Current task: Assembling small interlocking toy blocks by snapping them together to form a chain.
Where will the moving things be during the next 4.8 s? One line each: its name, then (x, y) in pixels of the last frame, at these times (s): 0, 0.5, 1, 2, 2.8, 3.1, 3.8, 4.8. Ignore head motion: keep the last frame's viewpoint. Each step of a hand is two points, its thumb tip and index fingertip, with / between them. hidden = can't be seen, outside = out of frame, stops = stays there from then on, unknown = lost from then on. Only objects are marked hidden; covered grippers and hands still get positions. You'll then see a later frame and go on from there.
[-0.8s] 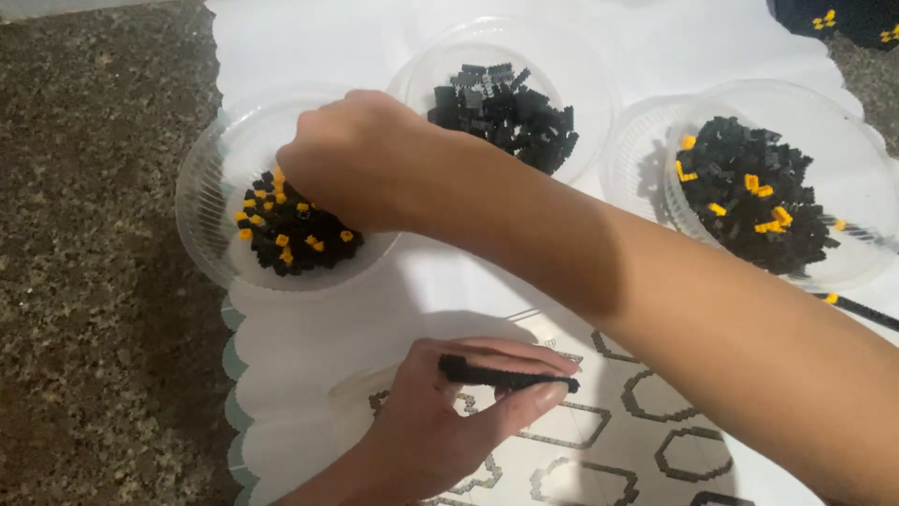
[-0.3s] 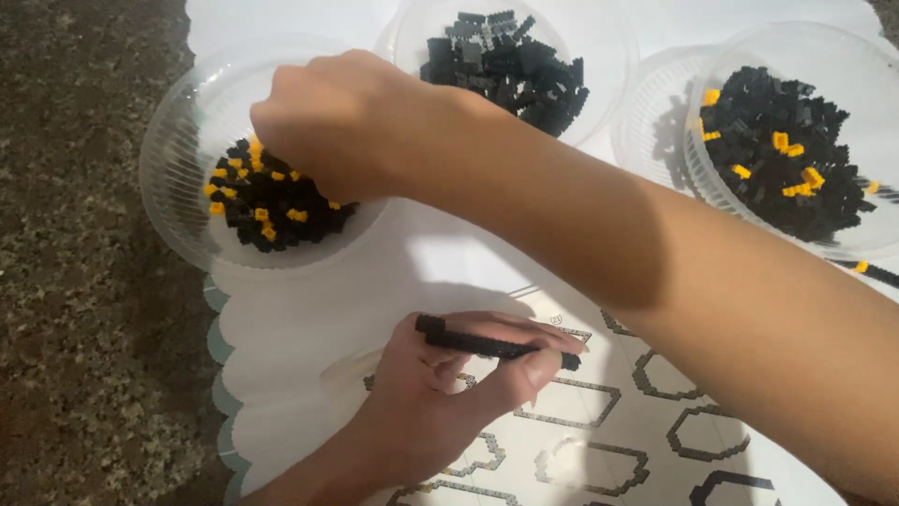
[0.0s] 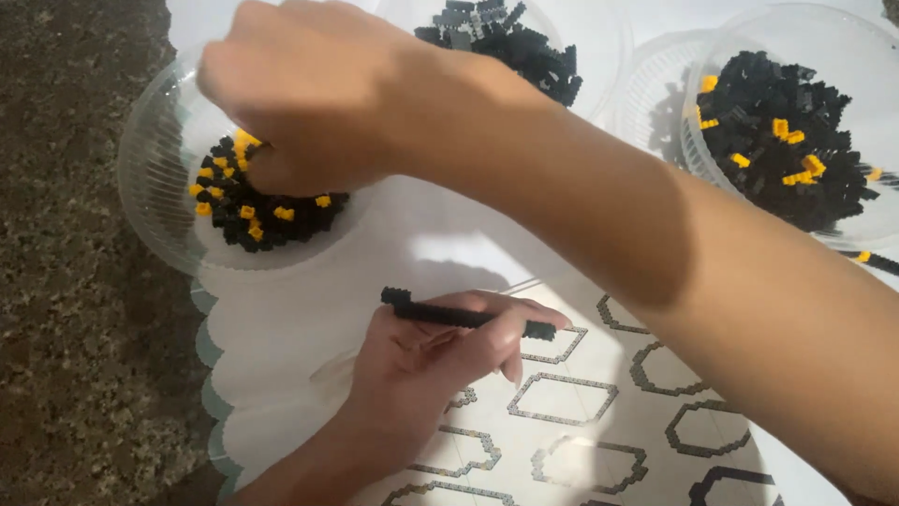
long black strip of joined toy blocks: (468, 318) (452, 296) (461, 306) (482, 326) (485, 349) (499, 314) (526, 308) (523, 308)
small black toy block: hidden hidden (572, 269) (550, 324) hidden hidden hidden hidden
left hand: (518, 316)/(507, 379) (478, 285)/(513, 341) (493, 300)/(538, 297) (527, 346)/(523, 369) (516, 351)/(541, 315) (521, 337)/(531, 287) (510, 326)/(526, 296) (464, 292)/(524, 302)
right hand: (291, 141)/(308, 118) (756, 201)/(691, 185) (575, 284)/(557, 258) (659, 326)/(624, 351) (552, 322)/(579, 354) (571, 303)/(596, 346) (591, 312)/(634, 341) (584, 315)/(628, 343)

